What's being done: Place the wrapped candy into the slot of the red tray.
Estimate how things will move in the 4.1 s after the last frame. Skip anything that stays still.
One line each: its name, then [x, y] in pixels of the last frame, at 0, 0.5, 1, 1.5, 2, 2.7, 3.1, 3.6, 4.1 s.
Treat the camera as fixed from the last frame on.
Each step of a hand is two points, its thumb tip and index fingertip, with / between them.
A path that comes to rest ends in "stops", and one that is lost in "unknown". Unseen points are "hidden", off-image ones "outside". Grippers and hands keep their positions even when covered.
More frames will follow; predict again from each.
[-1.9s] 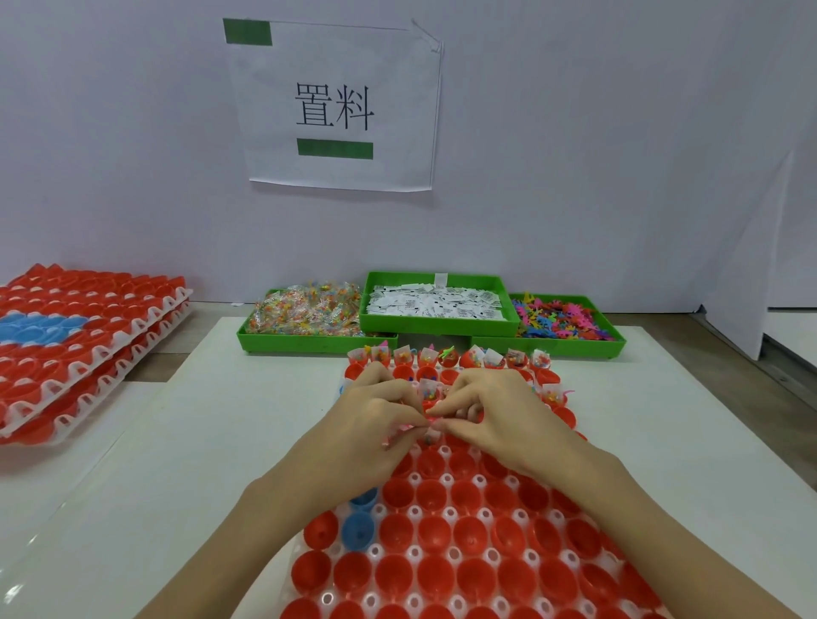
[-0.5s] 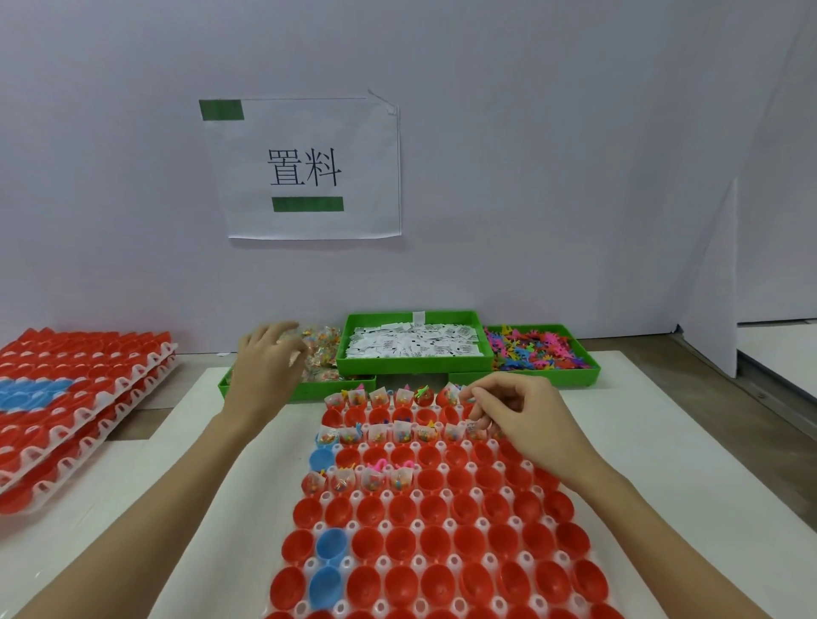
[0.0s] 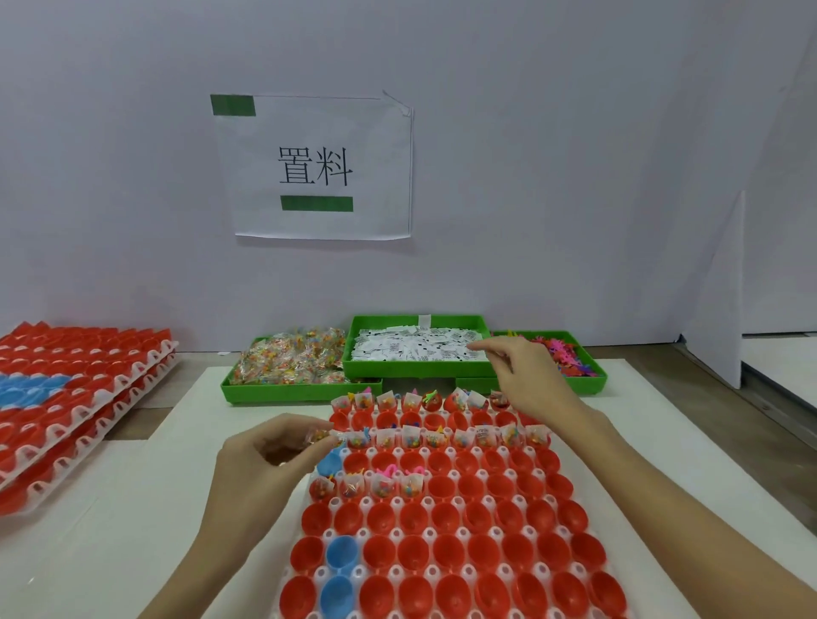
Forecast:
clear wrapped candy: [327, 438] [327, 439] [335, 437] [335, 438] [352, 439] [359, 451] [358, 456] [351, 458] [349, 455]
white paper slip: hidden hidden [475, 339] [484, 342] [410, 385] [366, 444] [364, 455] [357, 456] [354, 453]
left hand: [336, 443]/[332, 427] [334, 450]/[332, 430] [338, 438]/[340, 423] [337, 444]/[341, 430] [351, 442]/[352, 426] [365, 468]/[356, 427] [362, 469]/[357, 455] [360, 467]/[348, 455] [356, 466]/[346, 453]
right hand: [487, 351]/[468, 343] [468, 355]/[470, 347] [473, 335]/[475, 333] [486, 341]/[484, 328] [409, 377]/[413, 375] [367, 444]/[365, 446] [489, 331]/[482, 337] [507, 373]/[515, 369] [522, 372]/[524, 366]

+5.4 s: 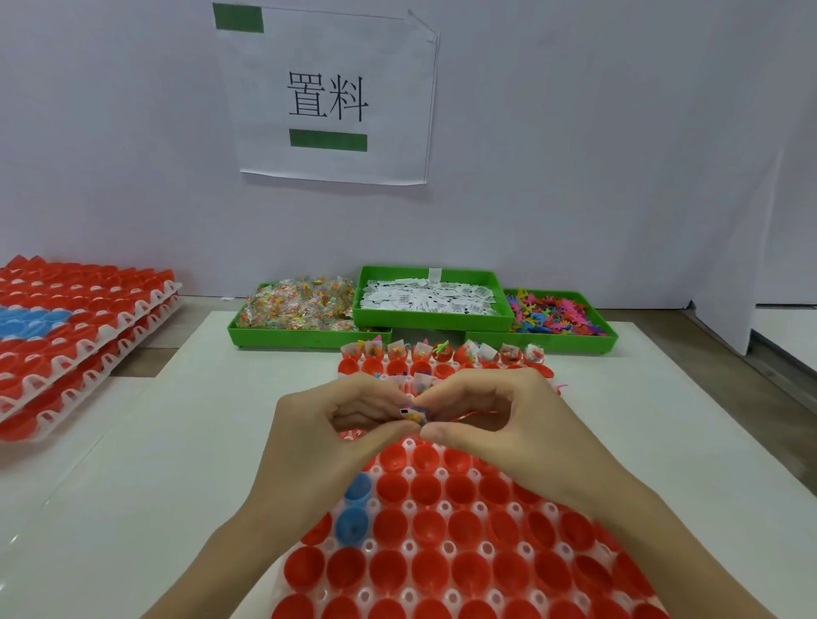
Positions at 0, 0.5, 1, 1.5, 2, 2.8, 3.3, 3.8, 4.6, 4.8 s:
clear wrapped candy: [415, 417] [456, 404] [449, 420] [449, 421] [451, 424] stops
white paper slip: [410, 412] [454, 395] hidden hidden hidden hidden hidden hidden hidden hidden
small blue plastic toy: [423, 412] hidden hidden hidden [458, 421] [458, 420] [458, 420] [456, 417] stops
left hand: [418, 430]/[410, 400] [456, 402]/[455, 384] [456, 423]/[450, 411] [451, 420]/[452, 412] [446, 422]/[456, 414] [447, 425]/[454, 400] [458, 425]/[456, 395] [458, 420]/[458, 418] [371, 313]/[379, 312] [337, 305]/[336, 310]
right hand: [427, 425]/[419, 407] [463, 402]/[460, 389] [457, 427]/[457, 415] [455, 427]/[456, 415] [468, 427]/[453, 413] [463, 423]/[445, 419] [466, 413]/[460, 414] [464, 420]/[459, 414] [475, 377]/[472, 393] [490, 359]/[483, 385]

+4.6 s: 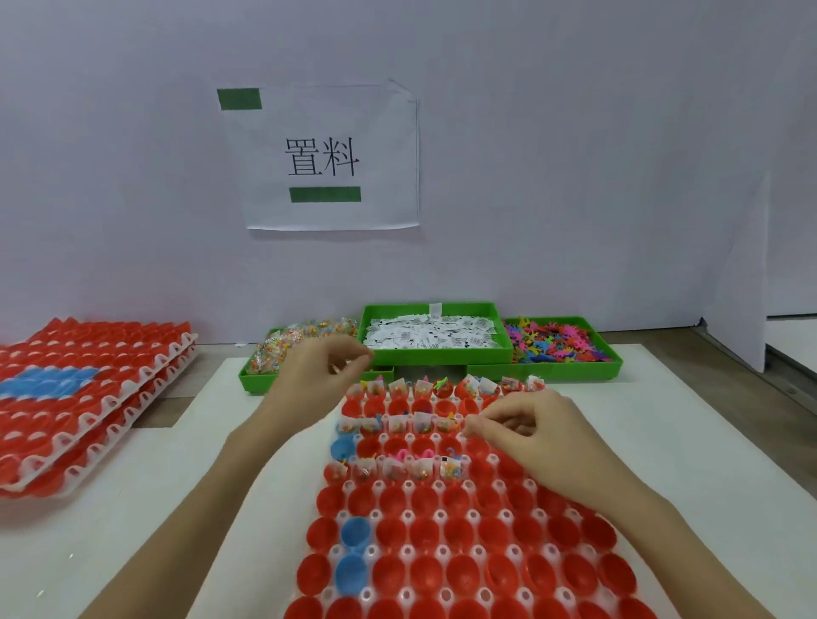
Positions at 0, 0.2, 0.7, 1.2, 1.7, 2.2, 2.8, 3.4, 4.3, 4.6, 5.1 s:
clear wrapped candy: hidden hidden [342, 349] [352, 398] [357, 413] [351, 404] [375, 424] [406, 444] [371, 431] [367, 427] [365, 426]
white paper slip: hidden hidden hidden hidden hidden [480, 327] [439, 387] [411, 433] [373, 425] [368, 421] [366, 420]
left hand: [367, 356]/[375, 355] [338, 348]/[339, 352] [340, 354]/[338, 356] [350, 407]/[355, 397] [359, 420]/[356, 410] [354, 413]/[355, 397] [369, 421]/[371, 416] [397, 447]/[395, 430] [370, 439]/[372, 431] [364, 437]/[366, 426] [365, 435]/[366, 425]
right hand: [465, 417]/[464, 432] [479, 397]/[474, 424] [496, 391]/[492, 420] [503, 345]/[479, 338] [470, 344]/[478, 341] [474, 324]/[476, 331] [433, 394]/[436, 392] [424, 447]/[408, 442] [585, 353]/[554, 344] [565, 353]/[563, 352] [561, 323]/[545, 308]

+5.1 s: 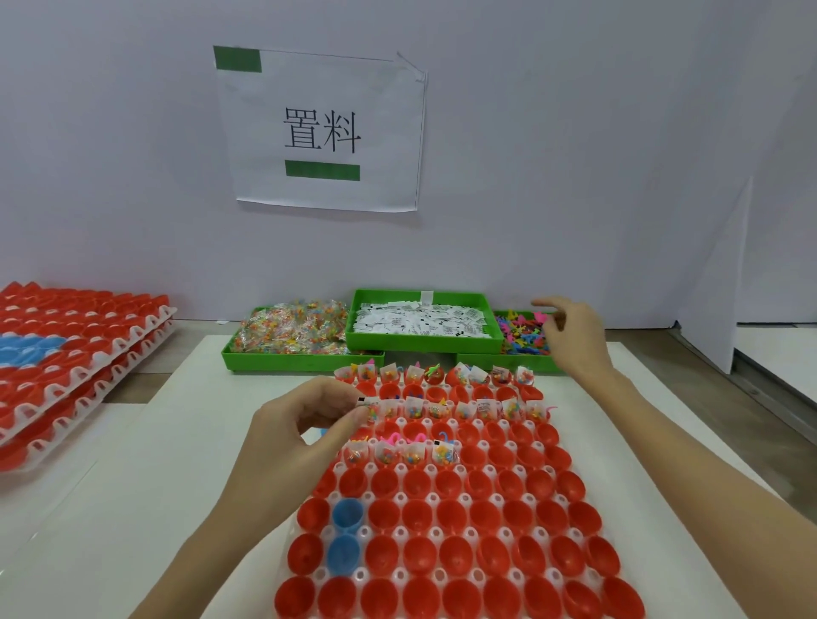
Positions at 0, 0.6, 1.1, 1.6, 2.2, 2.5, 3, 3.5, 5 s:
clear wrapped candy: [365, 407] [413, 428] [416, 425] [458, 418] [472, 444] [470, 452] [471, 447] [472, 451] [473, 453]
white paper slip: [366, 401] [408, 414] [412, 414] [459, 408] [472, 438] hidden hidden hidden hidden
small pink plastic toy: [540, 318] [426, 423] [429, 425] hidden hidden hidden hidden hidden hidden
left hand: [364, 416]/[366, 407] [402, 429]/[405, 408] [409, 429]/[409, 412] [460, 421]/[455, 400] [484, 447]/[469, 429] [467, 449]/[471, 434] [470, 439]/[478, 431] [472, 444]/[475, 431] [301, 336]/[307, 341]
right hand: [552, 317]/[538, 301] [433, 424]/[413, 411] [441, 427]/[420, 409] [469, 419]/[461, 407] [480, 445]/[477, 439] [479, 453]/[473, 443] [485, 457]/[476, 446] [477, 450]/[476, 446] [517, 374]/[505, 396]

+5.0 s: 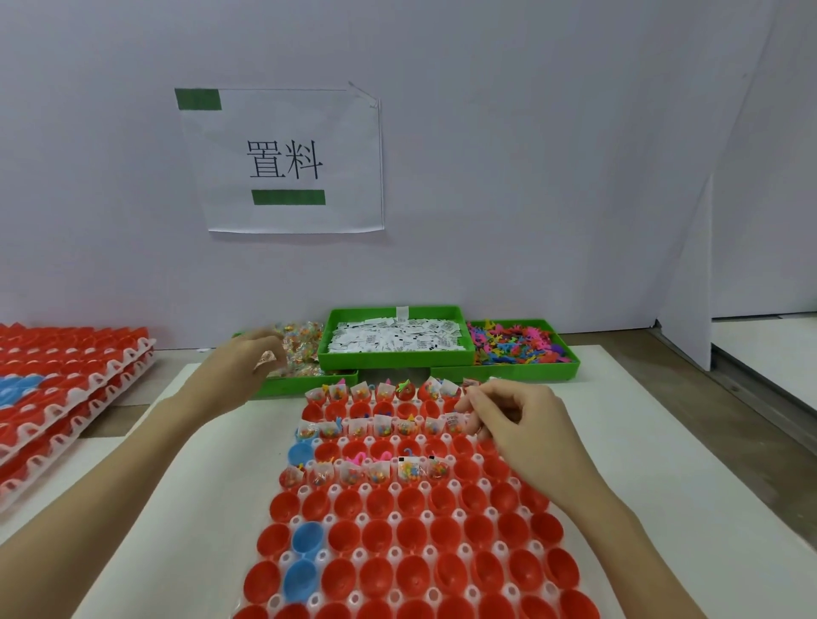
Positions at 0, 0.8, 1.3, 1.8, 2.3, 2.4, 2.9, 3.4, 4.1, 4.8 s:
clear wrapped candy: [268, 360] [324, 423] [316, 418] [316, 417] [354, 439] [355, 439] [363, 461] [352, 448] [349, 444] [376, 473]
white paper slip: hidden hidden hidden [442, 329] [375, 436] [370, 437] [365, 471] [357, 453] [354, 449] [379, 480]
small dark blue plastic toy: hidden hidden hidden hidden hidden hidden hidden hidden [507, 322] [391, 465]
left hand: [272, 360]/[277, 364] [325, 422]/[333, 404] [317, 420]/[326, 411] [318, 420]/[326, 408] [355, 448]/[353, 434] [357, 450]/[353, 434] [361, 458]/[363, 446] [350, 450]/[349, 447] [347, 446]/[350, 440] [373, 472]/[377, 462]
right hand: [471, 388]/[460, 410] [438, 339]/[428, 332] [440, 346]/[445, 341] [437, 331]/[438, 329] [378, 437]/[374, 431] [381, 436]/[373, 429] [390, 447]/[368, 452] [505, 345]/[494, 349] [513, 320]/[509, 317] [398, 457]/[386, 453]

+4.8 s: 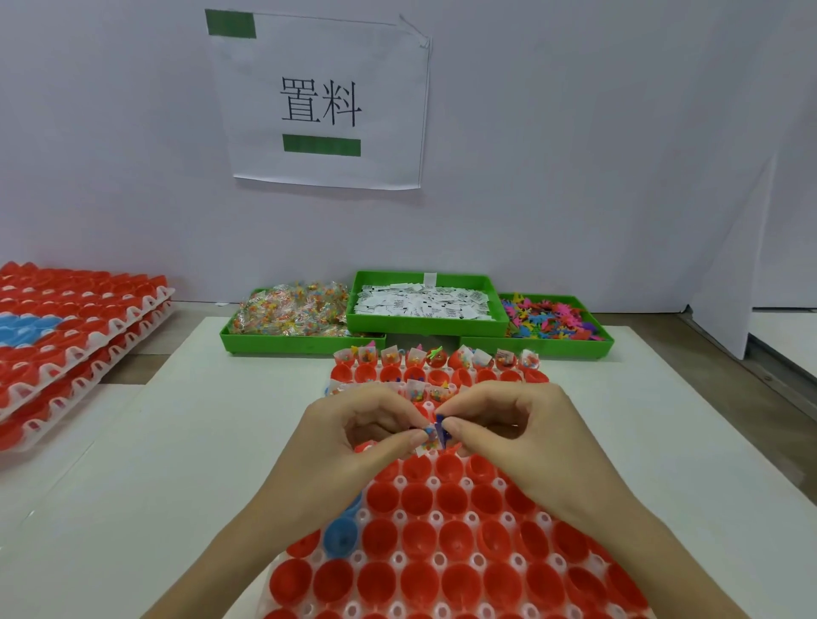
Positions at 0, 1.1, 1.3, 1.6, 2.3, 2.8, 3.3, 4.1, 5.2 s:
clear wrapped candy: [428, 437] [510, 425] [508, 434] stops
small dark blue plastic toy: [442, 429] [511, 412] [510, 418] [508, 428] [504, 427] hidden hidden hidden hidden
clear wrapped candy: hidden hidden hidden hidden hidden hidden [307, 323] [323, 400] [339, 386]
left hand: [423, 435]/[426, 426] [515, 422]/[508, 402] [520, 434]/[512, 418] [500, 427]/[512, 409] [500, 429]/[513, 384] [488, 390]/[487, 370] [301, 322]/[305, 325] [309, 380]/[313, 399] [333, 382]/[349, 372]
right hand: [448, 422]/[438, 417] [514, 427]/[508, 410] [517, 432]/[506, 417] [512, 438]/[505, 423] [510, 435]/[498, 424] [510, 403]/[511, 410] [506, 391]/[507, 413] [501, 334]/[479, 326] [495, 291]/[496, 288]

